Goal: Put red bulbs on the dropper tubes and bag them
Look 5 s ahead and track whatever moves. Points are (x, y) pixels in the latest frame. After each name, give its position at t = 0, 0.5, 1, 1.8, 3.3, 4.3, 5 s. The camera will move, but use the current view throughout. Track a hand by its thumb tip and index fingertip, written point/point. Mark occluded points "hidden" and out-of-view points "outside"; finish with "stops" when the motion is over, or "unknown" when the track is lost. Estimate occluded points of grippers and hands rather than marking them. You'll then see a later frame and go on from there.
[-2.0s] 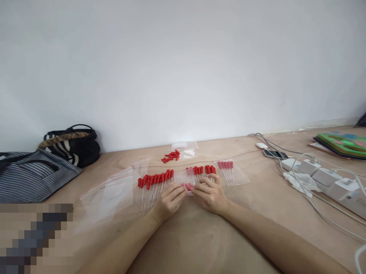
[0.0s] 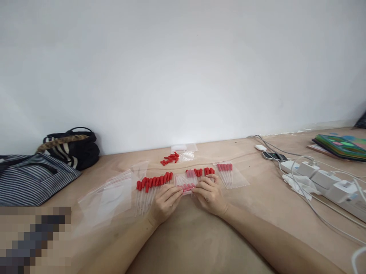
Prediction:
clear zip bag of red droppers: (185, 184) (185, 183) (186, 183) (185, 183) (184, 187) (190, 179) (230, 173)
left hand: (181, 194)/(185, 193) (183, 193)/(187, 193) (187, 193)/(191, 194) (173, 193)/(179, 193) (176, 196)/(173, 202) (176, 167)/(177, 166) (168, 201)/(170, 203)
right hand: (195, 191)/(192, 193) (198, 188)/(192, 189) (194, 192)/(189, 192) (196, 190)/(192, 191) (196, 190)/(198, 195) (193, 178)/(194, 180) (236, 169)/(237, 169)

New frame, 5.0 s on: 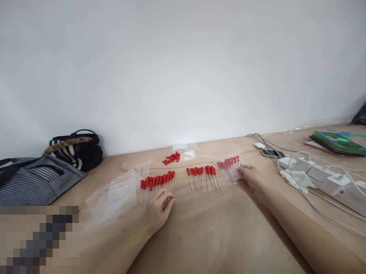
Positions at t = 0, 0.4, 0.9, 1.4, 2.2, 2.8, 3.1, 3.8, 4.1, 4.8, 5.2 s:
clear zip bag with red seal line: hidden hidden (116, 191) (149, 193) (178, 223) (179, 224) (179, 223) (178, 219) stops
left hand: (172, 197)/(174, 199) (165, 193)/(166, 196) (129, 194)/(121, 198) (147, 194)/(154, 190) (198, 245)/(191, 201) (200, 246)/(192, 201) (200, 250)/(189, 196) (192, 231)/(188, 197) stops
right hand: (236, 166)/(237, 167) (236, 167)/(237, 165) (219, 175)/(217, 176) (210, 183)/(208, 181) (203, 220)/(202, 220) (194, 222)/(197, 223) (196, 226)/(184, 214) (209, 174)/(215, 168) (209, 177)/(213, 174) (214, 174)/(214, 173) (210, 169)/(214, 168)

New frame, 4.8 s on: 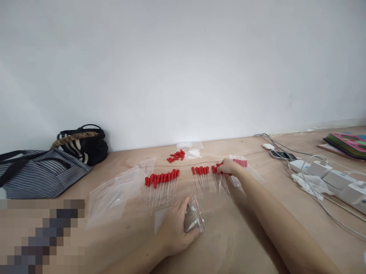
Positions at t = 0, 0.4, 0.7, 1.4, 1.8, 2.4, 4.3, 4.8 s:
clear zip bag with red seal line: (183, 218) (183, 218) (183, 218) (183, 217) (184, 218) (184, 218) (192, 223) (193, 226)
bunch of three red-bulb droppers: (221, 174) (221, 171) (213, 188) (200, 210) (198, 213) (193, 221) (196, 227) (196, 229)
pair of red-bulb droppers: hidden hidden hidden (220, 177) (220, 177) (220, 177) hidden (225, 193)
left hand: (197, 232)/(194, 198) (198, 232)/(194, 197) (198, 231)/(193, 196) (198, 231)/(195, 196) (200, 238)/(194, 194) (201, 238)/(195, 195) (199, 250)/(195, 203) (204, 259)/(199, 205)
right hand: (219, 174)/(220, 173) (216, 169)/(221, 168) (214, 180)/(217, 179) (205, 219)/(199, 201) (215, 214)/(206, 199) (205, 219)/(201, 212) unknown

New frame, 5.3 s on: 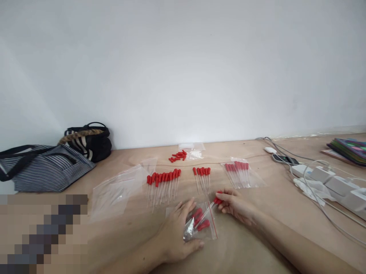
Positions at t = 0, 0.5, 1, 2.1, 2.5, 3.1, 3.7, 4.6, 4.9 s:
clear zip bag with red seal line: (192, 222) (192, 222) (192, 222) (191, 219) (191, 216) (187, 236) (187, 239) (182, 215) (191, 196)
pair of red-bulb droppers: (210, 209) (201, 217) (196, 216) hidden hidden hidden hidden hidden hidden
bunch of five red-bulb droppers: (202, 179) (202, 179) (202, 179) (202, 179) (202, 179) (202, 179) (202, 179) (202, 174) (210, 171)
left hand: (201, 247)/(195, 199) (200, 245)/(195, 200) (201, 246)/(196, 201) (200, 245)/(196, 201) (196, 228)/(194, 199) (195, 212)/(188, 209) (197, 225)/(195, 204) (189, 215)/(198, 200) (193, 202)/(200, 195)
right hand: (214, 195)/(217, 195) (206, 215)/(207, 217) (206, 222)/(209, 219) (200, 212)/(203, 214) (207, 204)/(218, 215) (201, 212)/(204, 215) (200, 215)/(200, 205) (196, 179)/(197, 171) (210, 174)/(205, 168)

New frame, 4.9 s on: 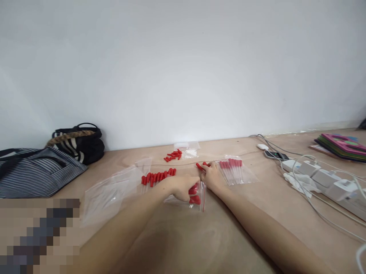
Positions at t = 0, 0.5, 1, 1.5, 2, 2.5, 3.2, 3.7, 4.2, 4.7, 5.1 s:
clear zip bag with red seal line: (186, 196) (194, 186) (193, 183) stops
left hand: (188, 201)/(195, 194) (197, 181)/(202, 185) (189, 201)/(187, 199) (184, 196)/(189, 199) (186, 193)/(188, 197) (183, 194)/(187, 196) (183, 195)/(188, 196) (182, 196)/(186, 199) (185, 198)/(190, 193) (182, 196)/(185, 198) (185, 195)/(190, 194)
right hand: (205, 173)/(201, 167) (212, 170)/(209, 165) (206, 179)/(202, 174) (197, 191)/(196, 184) (198, 187)/(196, 183) (198, 188)/(194, 185) (195, 190)/(195, 187) (205, 191)/(201, 191) (204, 190)/(205, 193) (205, 190)/(205, 193) (202, 191)/(202, 197)

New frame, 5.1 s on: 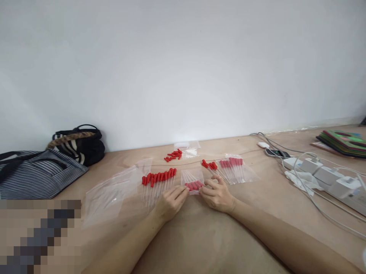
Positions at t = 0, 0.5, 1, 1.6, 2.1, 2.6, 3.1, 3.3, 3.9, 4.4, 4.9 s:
clear zip bag with red seal line: (193, 181) (193, 182) (193, 181) (193, 182) (193, 182) (193, 183) (198, 191) (208, 168) (235, 168) (240, 167) (240, 167)
empty clear zip bag: hidden hidden hidden hidden hidden hidden hidden hidden (111, 194) (111, 193) (117, 182)
left hand: (185, 195)/(190, 194) (188, 195)/(192, 196) (183, 193)/(188, 193) (187, 195)/(192, 193) (188, 196)/(193, 194) (182, 194)/(187, 195) (181, 193)/(185, 191) (180, 190)/(179, 180) (184, 194)/(186, 196) (125, 187)/(125, 187) (120, 179)/(121, 173)
right hand: (202, 191)/(203, 196) (198, 192)/(198, 198) (202, 189)/(200, 192) (198, 190)/(195, 192) (196, 191)/(194, 194) (205, 189)/(206, 194) (197, 192)/(192, 186) (202, 175)/(199, 173) (234, 164)/(239, 163) (217, 166)/(219, 168) (217, 169)/(218, 172)

